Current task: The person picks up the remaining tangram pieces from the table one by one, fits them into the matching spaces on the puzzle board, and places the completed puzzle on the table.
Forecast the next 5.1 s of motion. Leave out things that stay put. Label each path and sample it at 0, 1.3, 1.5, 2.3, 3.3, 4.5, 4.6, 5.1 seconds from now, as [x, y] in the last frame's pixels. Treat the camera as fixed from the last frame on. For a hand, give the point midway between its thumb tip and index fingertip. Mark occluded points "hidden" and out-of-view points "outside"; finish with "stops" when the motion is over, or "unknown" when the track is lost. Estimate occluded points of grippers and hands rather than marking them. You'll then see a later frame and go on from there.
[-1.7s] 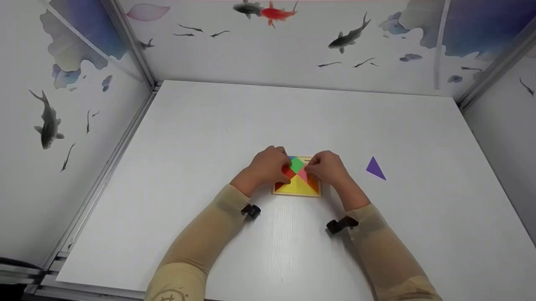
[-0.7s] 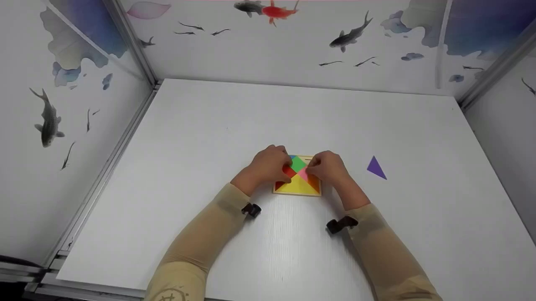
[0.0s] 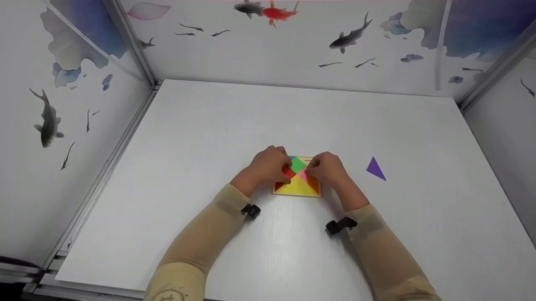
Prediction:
right hand: [310, 172] [319, 158] [320, 158] [321, 157] [327, 157] [349, 160] [352, 161] [361, 161]

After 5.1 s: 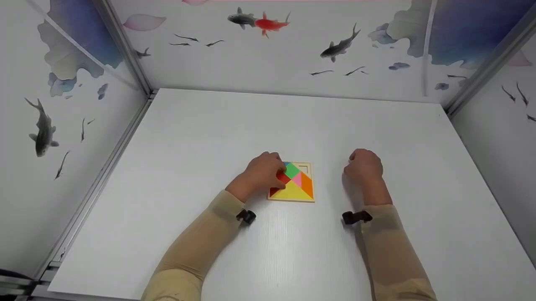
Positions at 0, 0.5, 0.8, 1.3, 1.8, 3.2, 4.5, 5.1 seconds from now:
right hand: [354, 166] [363, 168] [364, 170] [365, 170] [368, 174] [365, 174] [373, 165] [380, 166]

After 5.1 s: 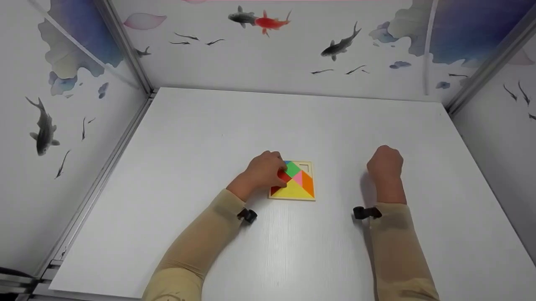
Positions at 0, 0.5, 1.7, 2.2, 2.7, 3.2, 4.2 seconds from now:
purple triangle tangram piece: hidden [371, 168] [365, 165] [362, 164] [359, 164] [356, 164] [351, 163]
right hand: [380, 165] [381, 160] [372, 159] [370, 158] [366, 158] [363, 157] [357, 157]

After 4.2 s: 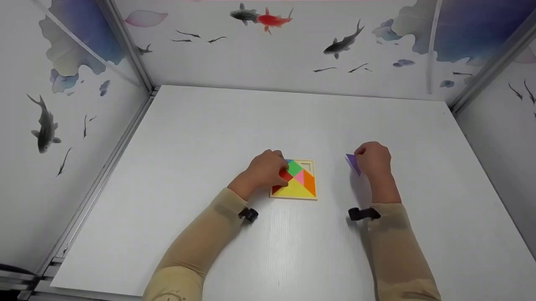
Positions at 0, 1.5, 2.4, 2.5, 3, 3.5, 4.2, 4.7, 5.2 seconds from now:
purple triangle tangram piece: [353, 162] [344, 161] [340, 161] [340, 161] [336, 160] [331, 161] [326, 161] [322, 162] [320, 161]
right hand: [360, 156] [349, 155] [346, 155] [346, 155] [340, 155] [336, 155] [330, 155] [326, 156] [325, 155]

